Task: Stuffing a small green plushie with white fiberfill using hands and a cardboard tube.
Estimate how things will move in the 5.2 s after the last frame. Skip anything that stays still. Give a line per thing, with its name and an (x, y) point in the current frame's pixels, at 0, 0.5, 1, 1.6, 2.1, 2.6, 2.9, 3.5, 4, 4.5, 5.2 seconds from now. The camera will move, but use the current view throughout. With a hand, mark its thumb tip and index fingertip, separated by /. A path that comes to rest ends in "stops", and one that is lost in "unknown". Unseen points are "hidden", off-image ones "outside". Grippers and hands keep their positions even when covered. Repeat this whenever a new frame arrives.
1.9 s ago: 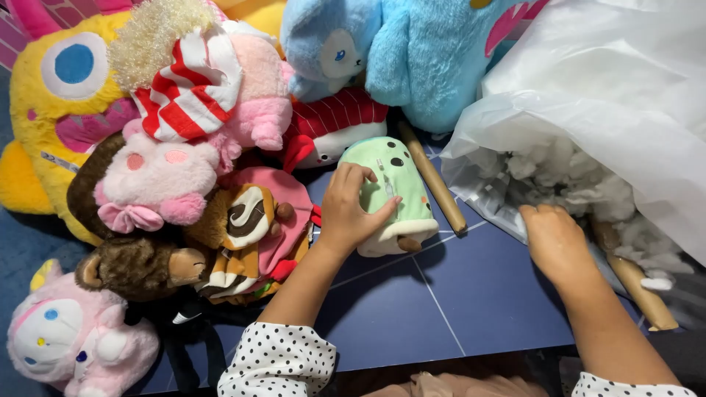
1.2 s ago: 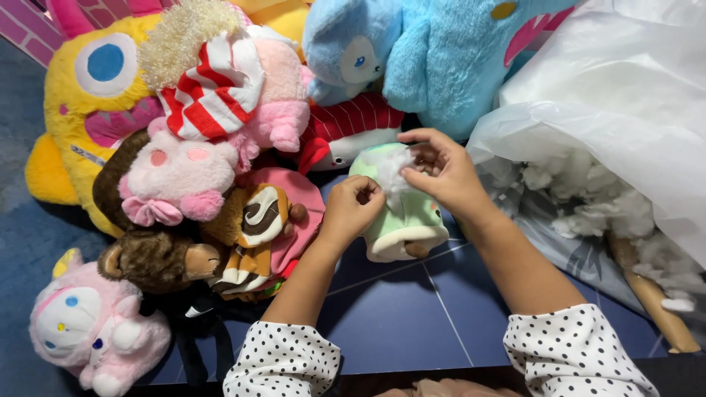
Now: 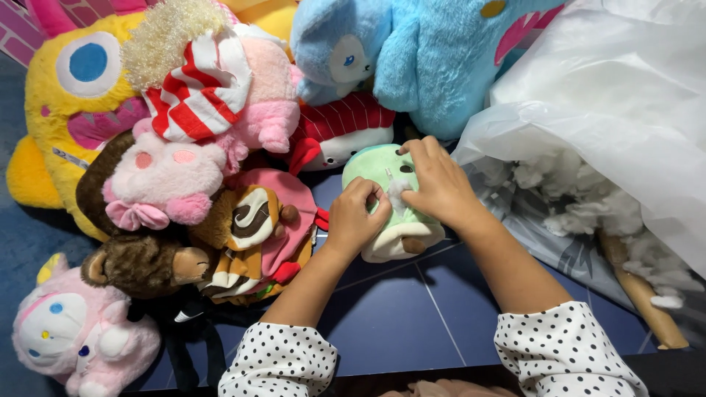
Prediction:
cardboard tube: (424, 175) (424, 175) (424, 175) (424, 175) (424, 175) (435, 182) (447, 171) (470, 130) (443, 146) (417, 191) (429, 204)
left hand: (385, 197)/(377, 203) (385, 196)/(381, 202) (389, 203)/(387, 197) (393, 199)/(389, 161) (385, 200)/(385, 157) (375, 201)/(393, 199) (381, 204)/(386, 200) (385, 201)/(381, 201) (373, 187)/(380, 157) (356, 206)/(365, 156) (348, 200)/(351, 154)
right hand: (410, 195)/(403, 152) (398, 190)/(402, 154) (404, 184)/(396, 144) (403, 194)/(392, 151) (395, 196)/(389, 144) (439, 203)/(455, 197) (447, 206)/(478, 196) (408, 193)/(407, 170) (406, 198)/(398, 157) (385, 206)/(383, 188) (401, 206)/(386, 189)

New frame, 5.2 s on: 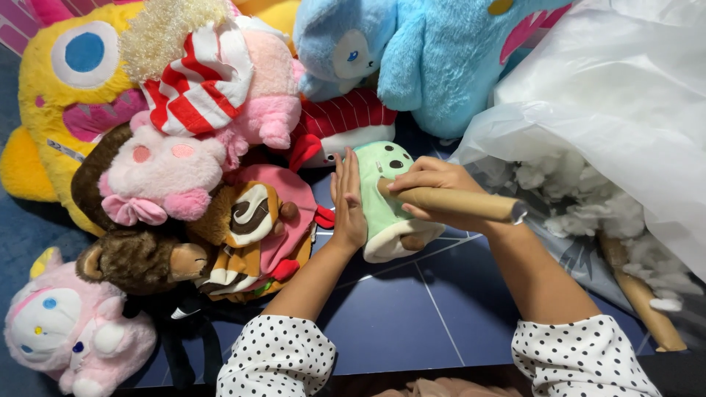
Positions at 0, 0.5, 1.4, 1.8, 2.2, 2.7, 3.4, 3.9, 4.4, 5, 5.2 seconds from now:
small green plushie: (392, 201) (393, 200) (396, 200) (394, 200) (391, 198) (390, 194) (416, 196) (408, 214) (392, 187) (385, 199) (385, 199)
cardboard tube: (452, 201) (469, 175) (487, 165) (434, 184) (453, 182) (430, 193) (504, 157) (496, 149) (482, 152) (430, 184) (436, 185)
left hand: (350, 197)/(353, 151) (328, 197)/(358, 155) (348, 198)/(356, 153) (338, 196)/(350, 153) (328, 194)/(342, 155) (355, 207)/(348, 156) (380, 236)/(370, 164) (382, 267)/(375, 159) (378, 246)/(358, 150) (384, 218)/(370, 176) (384, 218)/(373, 178)
right hand: (404, 204)/(388, 186) (415, 192)/(415, 173) (437, 187)/(440, 174) (401, 206)/(403, 189) (399, 195)/(397, 174) (383, 204)/(382, 181) (451, 192)/(441, 170) (439, 181)/(435, 156) (434, 173)/(436, 150) (388, 209)/(390, 183) (390, 207)/(391, 185)

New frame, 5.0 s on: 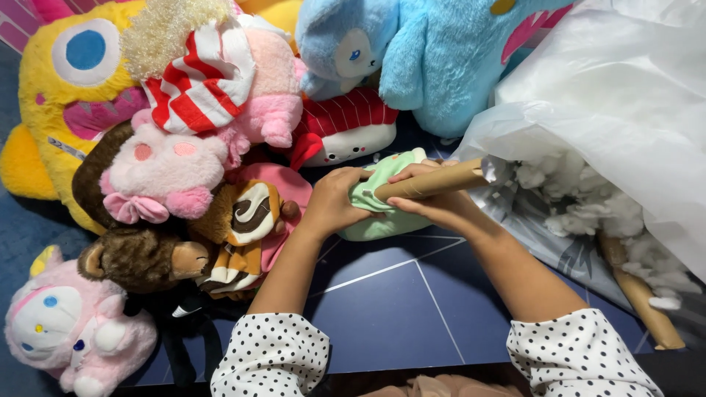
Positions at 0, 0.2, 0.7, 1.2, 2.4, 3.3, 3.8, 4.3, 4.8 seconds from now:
small green plushie: (386, 198) (386, 198) (388, 200) (388, 199) (387, 200) (389, 208) (387, 211) (401, 212) (398, 217)
cardboard tube: (434, 181) (440, 181) (463, 204) (454, 201) (465, 173) (458, 158) (429, 174) (482, 160) (419, 172)
left hand: (385, 218)/(371, 175) (385, 218)/(374, 178) (384, 222)/(375, 173) (385, 220)/(375, 162) (382, 229)/(375, 170) (379, 227)/(378, 183) (381, 228)/(381, 186) (409, 243)/(393, 185) (403, 230)/(401, 195)
right hand: (390, 208)/(391, 183) (391, 207)/(393, 184) (418, 209)/(406, 191) (413, 209)/(405, 192) (426, 194)/(418, 172) (420, 182)/(421, 163) (391, 200)/(396, 179) (437, 179)/(449, 167) (401, 201)/(421, 195)

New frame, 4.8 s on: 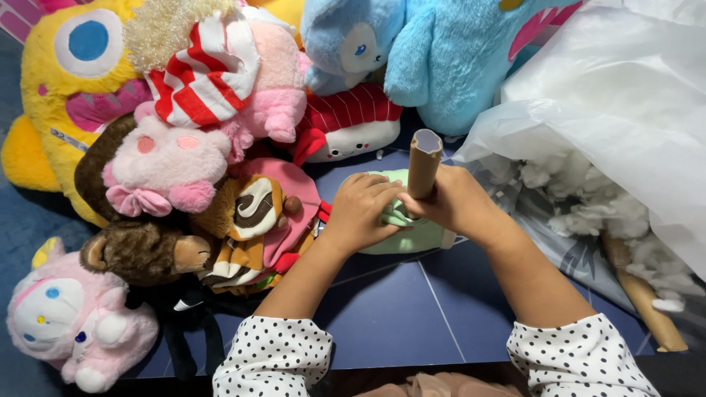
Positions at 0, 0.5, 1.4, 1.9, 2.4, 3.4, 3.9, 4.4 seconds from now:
small green plushie: (400, 214) (405, 215) (402, 211) (399, 205) (391, 202) (386, 201) (388, 204) (390, 211)
cardboard tube: (422, 169) (481, 142) (496, 183) (489, 201) (438, 194) (425, 192) (445, 155) (450, 155)
left hand: (406, 227)/(404, 192) (408, 232)/(409, 196) (400, 220)/(399, 189) (393, 206)/(389, 179) (399, 211)/(392, 183) (386, 206)/(378, 175) (376, 185)/(380, 170) (377, 187)/(373, 181)
right hand: (404, 198)/(425, 192) (442, 159)/(455, 162) (450, 206)/(452, 181) (447, 216)/(448, 195) (417, 197)/(417, 187) (396, 203)/(388, 185) (417, 166)/(420, 149) (424, 162)/(428, 152)

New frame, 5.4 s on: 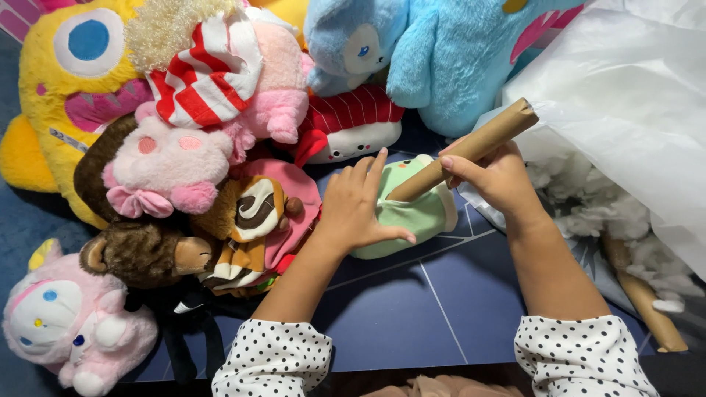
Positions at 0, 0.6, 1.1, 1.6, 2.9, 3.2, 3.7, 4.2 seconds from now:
cardboard tube: (463, 152) (469, 205) (458, 179) (506, 150) (484, 197) (506, 236) (494, 240) (494, 240)
left hand: (417, 239)/(384, 150) (410, 222)/(371, 164) (403, 223)/(396, 167) (422, 222)/(415, 215) (403, 206)/(399, 187) (393, 204)/(394, 194) (393, 196)/(389, 194) (394, 196)/(386, 196)
right hand: (435, 161)/(439, 152) (439, 210)/(431, 196) (426, 194)/(432, 174) (466, 163)/(466, 161) (472, 204)/(482, 183) (481, 199)/(479, 175) (545, 217)/(568, 175) (532, 163)/(606, 129)

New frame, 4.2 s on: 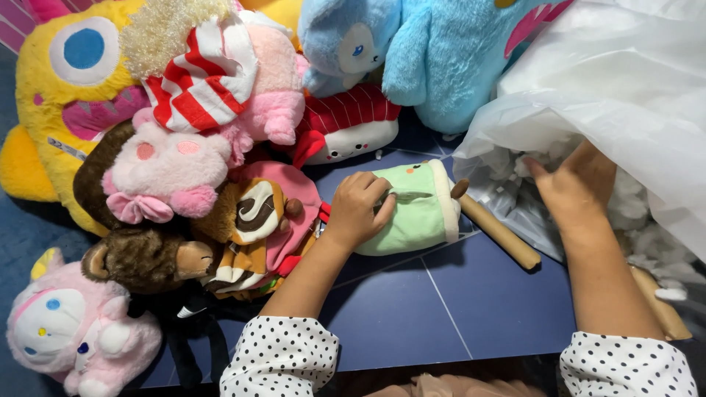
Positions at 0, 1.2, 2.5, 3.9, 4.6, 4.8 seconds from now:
large clump of white fiberfill: hidden (514, 196) (481, 211) (399, 203) (407, 208) (408, 206)
left hand: (391, 195)/(384, 195) (389, 194)/(384, 194) (386, 190)/(386, 186) (389, 188)/(387, 190) (398, 195)/(398, 195) (399, 195)/(399, 197)
right hand: (527, 159)/(600, 122) (525, 220)/(553, 182) (480, 225)/(469, 201) (420, 201)/(404, 185) (426, 192)/(409, 182) (427, 188)/(412, 177)

